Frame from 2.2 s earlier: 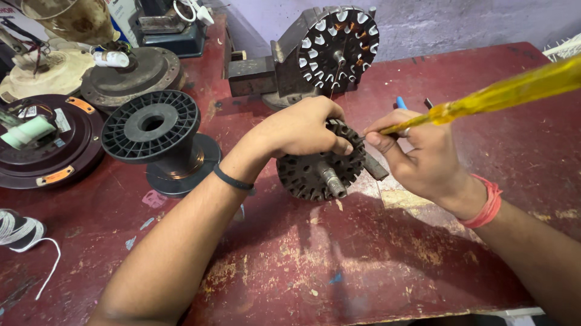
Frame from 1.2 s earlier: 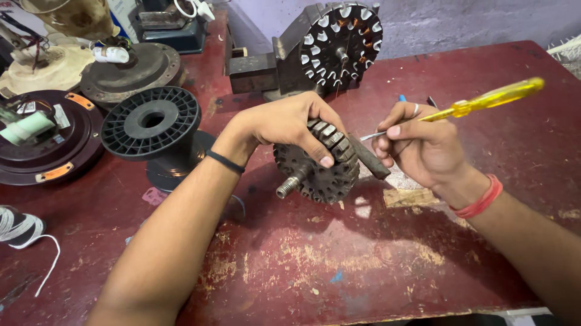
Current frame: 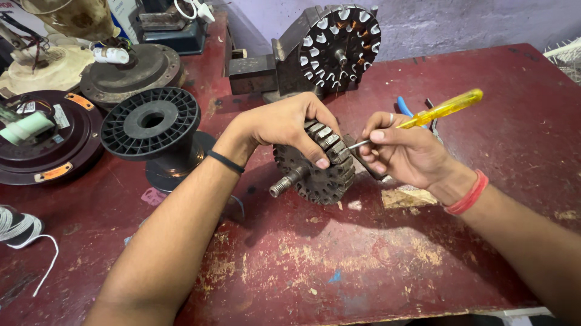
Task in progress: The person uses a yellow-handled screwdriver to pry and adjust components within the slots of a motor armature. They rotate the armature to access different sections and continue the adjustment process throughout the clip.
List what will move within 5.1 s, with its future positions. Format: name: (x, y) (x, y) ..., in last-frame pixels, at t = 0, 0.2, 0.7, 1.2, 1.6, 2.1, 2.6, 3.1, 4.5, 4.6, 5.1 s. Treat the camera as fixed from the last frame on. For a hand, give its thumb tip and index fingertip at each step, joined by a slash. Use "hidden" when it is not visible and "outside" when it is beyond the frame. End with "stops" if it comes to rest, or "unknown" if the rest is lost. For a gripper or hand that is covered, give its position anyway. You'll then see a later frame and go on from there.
yellow-handled screwdriver: (420, 120) (418, 124) (408, 128) (393, 127) (409, 120) (409, 119) (401, 113) (396, 117) (392, 117) (398, 112) (388, 111)
left hand: (323, 168)/(336, 154) (321, 167)/(336, 151) (320, 166)/(335, 151) (321, 169)/(336, 153) (325, 163)/(336, 149) (327, 165)/(337, 150) (332, 168)/(340, 154) (332, 168)/(339, 154) (336, 168)/(339, 154) stops
right hand: (377, 134)/(369, 135) (379, 138)/(368, 130) (374, 139)/(364, 133) (362, 140)/(352, 135) (376, 130)/(367, 128) (376, 132)/(365, 130) (376, 120)/(368, 127) (378, 118)/(368, 128) (380, 114)/(364, 134) (384, 113)/(369, 130) (378, 112)/(365, 136)

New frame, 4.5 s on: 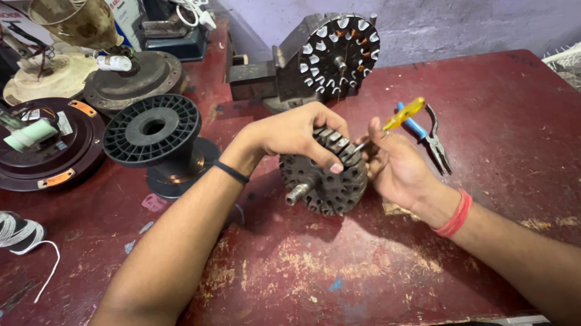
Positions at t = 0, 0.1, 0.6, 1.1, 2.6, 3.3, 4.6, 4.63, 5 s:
yellow-handled screwdriver: (391, 123) (397, 118) (387, 117) (401, 101) (386, 100) (375, 107) (374, 107) (378, 107) (379, 104)
left hand: (336, 174)/(339, 159) (337, 172)/(339, 158) (339, 173)/(337, 158) (349, 174)/(355, 155) (342, 186)/(347, 166) (342, 183)/(347, 163) stops
right hand: (379, 120)/(363, 139) (383, 118)/(368, 135) (377, 118)/(365, 142) (390, 109)/(379, 132) (371, 137)/(368, 147) (367, 137)/(363, 148) (365, 132)/(371, 149) stops

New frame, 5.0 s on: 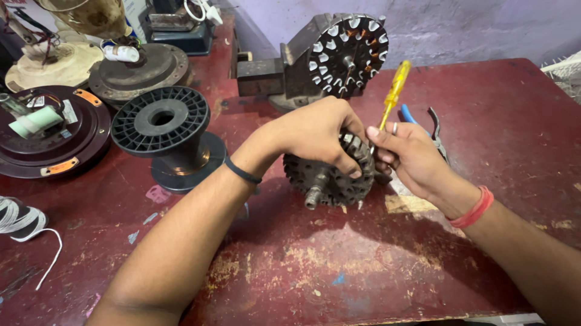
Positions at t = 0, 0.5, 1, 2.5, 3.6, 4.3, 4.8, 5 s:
yellow-handled screwdriver: (389, 102) (385, 106) (388, 107) (417, 94) (394, 103) (398, 99) (389, 101) (390, 103)
left hand: (353, 175)/(360, 156) (353, 177)/(356, 157) (353, 175)/(354, 155) (349, 174)/(343, 154) (349, 177)/(350, 157) stops
right hand: (374, 130)/(375, 145) (374, 133)/(373, 148) (375, 130)/(380, 148) (393, 119)/(386, 131) (377, 132)/(372, 143) (377, 126)/(380, 143) (374, 129)/(373, 142) (376, 126)/(374, 143)

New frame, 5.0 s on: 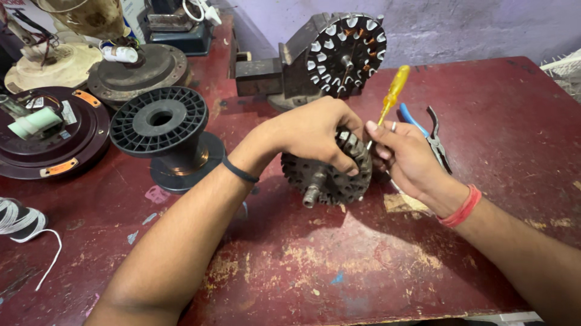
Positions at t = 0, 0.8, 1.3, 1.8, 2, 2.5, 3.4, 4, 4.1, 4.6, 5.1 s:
yellow-handled screwdriver: (389, 102) (384, 103) (481, 71) (493, 121) (465, 132) (422, 153) (428, 151) (417, 188) (427, 200) (475, 166) (448, 136)
left hand: (349, 172)/(349, 153) (351, 175)/(353, 155) (356, 169)/(348, 144) (352, 157)/(347, 140) (355, 157)/(345, 139) (354, 154)/(343, 138) (352, 157)/(349, 135) (350, 158)/(348, 136) (348, 162)/(344, 140) (331, 168)/(342, 152) (325, 176)/(336, 157)
right hand: (374, 125)/(373, 142) (372, 128)/(371, 143) (439, 89)/(431, 108) (415, 132)/(404, 135) (395, 142)/(391, 145) (376, 151)/(378, 149) (376, 148)/(376, 149) (374, 165)/(372, 155) (377, 168)/(377, 164) (399, 151)/(392, 148) (390, 149)/(386, 146)

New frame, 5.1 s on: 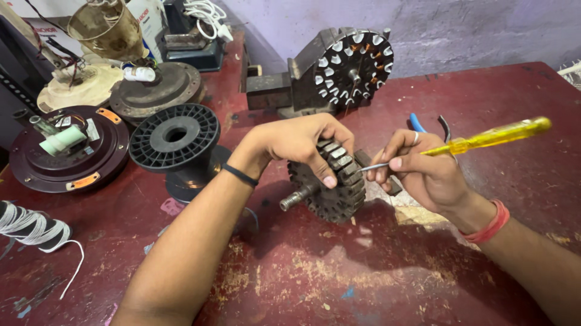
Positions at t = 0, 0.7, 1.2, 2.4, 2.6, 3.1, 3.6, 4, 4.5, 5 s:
yellow-handled screwdriver: (457, 147) (438, 142) (434, 137) (381, 210) (383, 210) (381, 211) (382, 211) (381, 212) (379, 212) (416, 179)
bare slotted motor armature with shaft: (327, 180) (327, 180) (331, 181) (324, 194) (326, 194) (324, 194) (325, 194) (326, 195) (329, 193) (333, 189)
left hand: (332, 189)/(342, 170) (336, 187)/(342, 167) (346, 188)/(347, 171) outside outside outside outside outside/(239, 323) (348, 203)/(335, 158) (344, 199)/(355, 179)
right hand: (397, 161)/(393, 158) (391, 155)/(388, 153) (395, 150)/(388, 152) (352, 194)/(350, 169) (353, 193)/(351, 168) (352, 195)/(350, 168) (353, 194)/(350, 168) (351, 194)/(349, 168) (352, 191)/(349, 160) (387, 137)/(376, 117)

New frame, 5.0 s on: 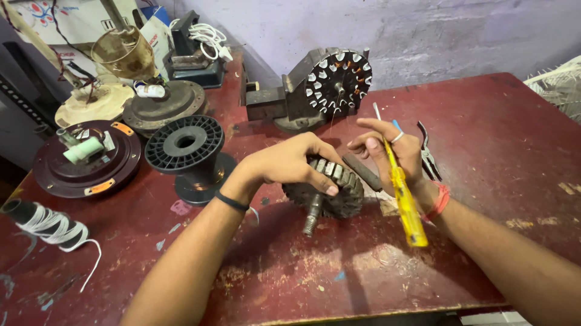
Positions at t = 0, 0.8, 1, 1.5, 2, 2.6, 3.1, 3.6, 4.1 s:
yellow-handled screwdriver: (397, 175) (454, 122) (453, 115) (437, 112) (415, 113) (416, 101) (423, 110) (404, 120) (391, 122)
bare slotted motor armature with shaft: (323, 186) (321, 186) (316, 178) (315, 172) (322, 173) stops
left hand: (334, 194)/(344, 177) (331, 199)/(336, 179) (330, 180)/(325, 164) (337, 175)/(339, 154) (346, 171)/(340, 153) (346, 173)/(342, 151) (331, 180)/(340, 157) stops
right hand: (370, 138)/(360, 121) (393, 129)/(377, 127) (393, 130)/(377, 135) (375, 140)/(369, 147) (361, 143)/(364, 146) (374, 140)/(368, 153) (381, 131)/(370, 138) (368, 145)/(357, 148) (358, 154)/(350, 156)

